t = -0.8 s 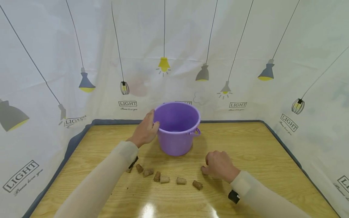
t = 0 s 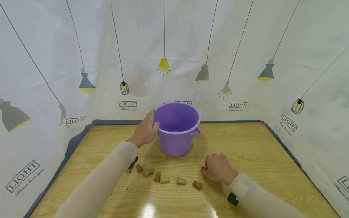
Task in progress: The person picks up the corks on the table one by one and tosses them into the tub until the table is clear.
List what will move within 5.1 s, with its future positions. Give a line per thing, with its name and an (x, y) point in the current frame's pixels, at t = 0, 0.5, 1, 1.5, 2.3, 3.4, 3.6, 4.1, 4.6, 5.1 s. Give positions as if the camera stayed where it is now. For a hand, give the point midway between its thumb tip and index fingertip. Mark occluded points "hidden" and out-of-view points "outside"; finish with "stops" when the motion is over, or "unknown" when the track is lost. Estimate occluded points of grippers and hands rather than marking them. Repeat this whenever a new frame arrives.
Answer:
brown cork: (203, 169) (203, 166) (203, 159) (202, 154) (201, 145) (199, 131) (199, 129) (199, 123) (197, 119) (193, 117)
right hand: (206, 167) (207, 165) (205, 160) (202, 155) (200, 146) (198, 132) (198, 130) (197, 124) (196, 120) (192, 120)

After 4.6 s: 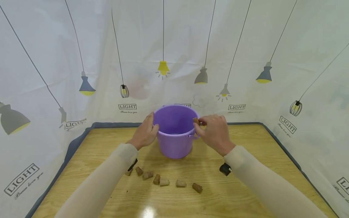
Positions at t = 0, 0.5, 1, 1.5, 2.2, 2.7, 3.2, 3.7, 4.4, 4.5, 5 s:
brown cork: (196, 121) (192, 119) (189, 119) hidden hidden hidden hidden hidden hidden hidden hidden
right hand: (195, 122) (191, 122) (189, 123) (187, 121) (189, 120) (191, 122) (192, 125) (193, 127) (194, 134) (194, 135) (196, 139)

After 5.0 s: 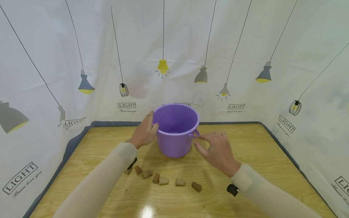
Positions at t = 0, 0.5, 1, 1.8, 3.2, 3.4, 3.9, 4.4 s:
right hand: (196, 139) (196, 144) (196, 148) (197, 154) (196, 172) (196, 175) (197, 183) (198, 183)

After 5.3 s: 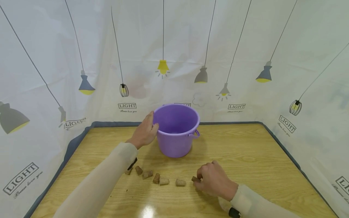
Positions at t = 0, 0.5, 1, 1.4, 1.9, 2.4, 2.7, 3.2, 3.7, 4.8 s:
dark brown cork: (195, 180) (194, 172) (194, 165) (194, 161) (192, 156) (192, 147) (192, 142) (193, 132) (192, 125) (188, 115)
right hand: (198, 179) (193, 172) (193, 165) (193, 161) (192, 156) (190, 149) (190, 143) (191, 134) (191, 127) (188, 118)

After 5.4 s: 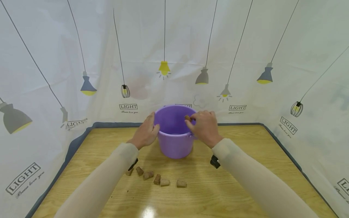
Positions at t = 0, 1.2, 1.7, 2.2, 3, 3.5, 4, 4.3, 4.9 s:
right hand: (188, 121) (188, 120) (189, 123) (190, 127) (190, 134) (190, 138) (190, 141) (189, 145) (188, 150)

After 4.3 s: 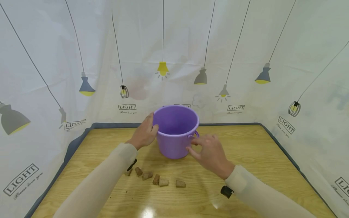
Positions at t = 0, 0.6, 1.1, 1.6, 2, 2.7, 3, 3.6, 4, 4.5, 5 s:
right hand: (188, 145) (187, 150) (186, 153) (186, 157) (186, 159) (184, 167) (183, 171) (182, 176) (181, 180) stops

